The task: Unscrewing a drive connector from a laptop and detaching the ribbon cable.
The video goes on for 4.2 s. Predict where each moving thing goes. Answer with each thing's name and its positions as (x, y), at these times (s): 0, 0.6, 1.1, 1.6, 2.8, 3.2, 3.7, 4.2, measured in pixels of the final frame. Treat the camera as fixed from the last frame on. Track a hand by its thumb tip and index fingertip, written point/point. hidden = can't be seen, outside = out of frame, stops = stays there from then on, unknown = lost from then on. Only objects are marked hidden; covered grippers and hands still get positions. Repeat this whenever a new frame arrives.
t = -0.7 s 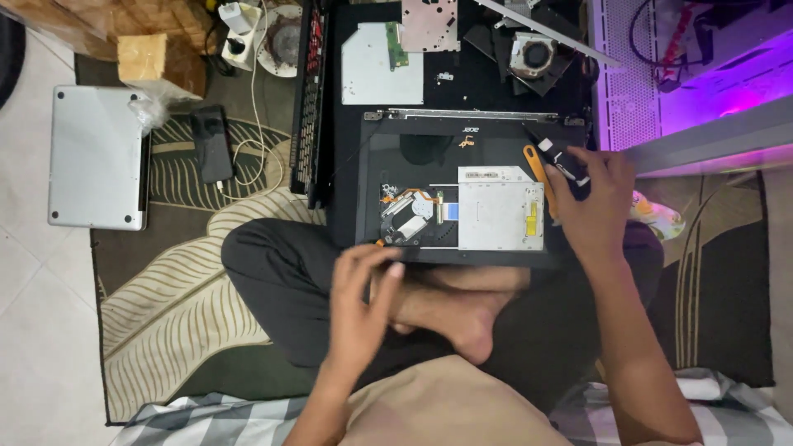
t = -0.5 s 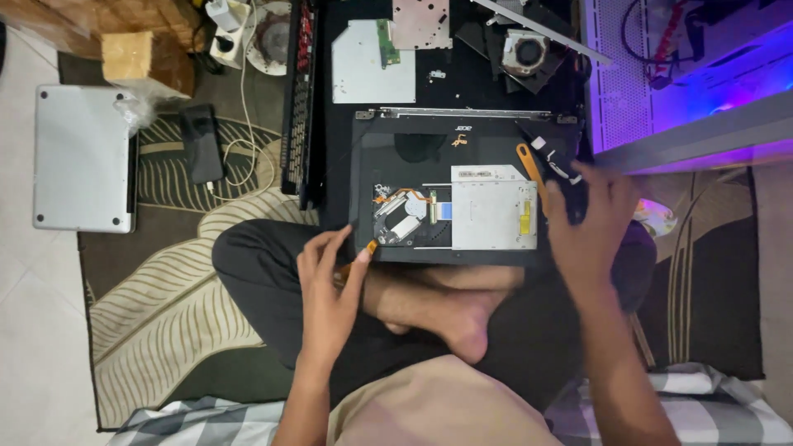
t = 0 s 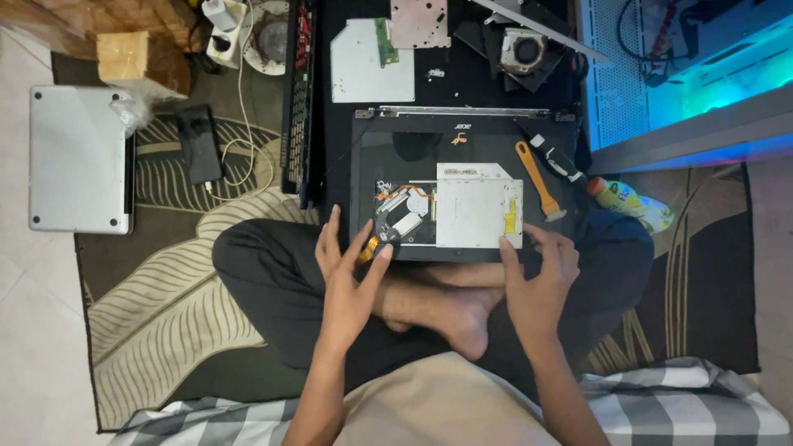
opened optical drive with orange ribbon cable: (447, 211) (459, 215) (446, 235) (419, 222) (421, 211) stops
left hand: (391, 254)/(375, 224) (406, 292)/(408, 288) (389, 227)/(414, 221) (403, 204)/(390, 182) (414, 205)/(408, 174) (414, 207)/(409, 178) (412, 205)/(408, 175) (408, 202)/(407, 171)
right hand: (503, 242)/(524, 228) (526, 263)/(546, 251) (507, 303)/(536, 297) (481, 324)/(491, 322) (461, 135)/(466, 119) (461, 138)/(468, 126) stops

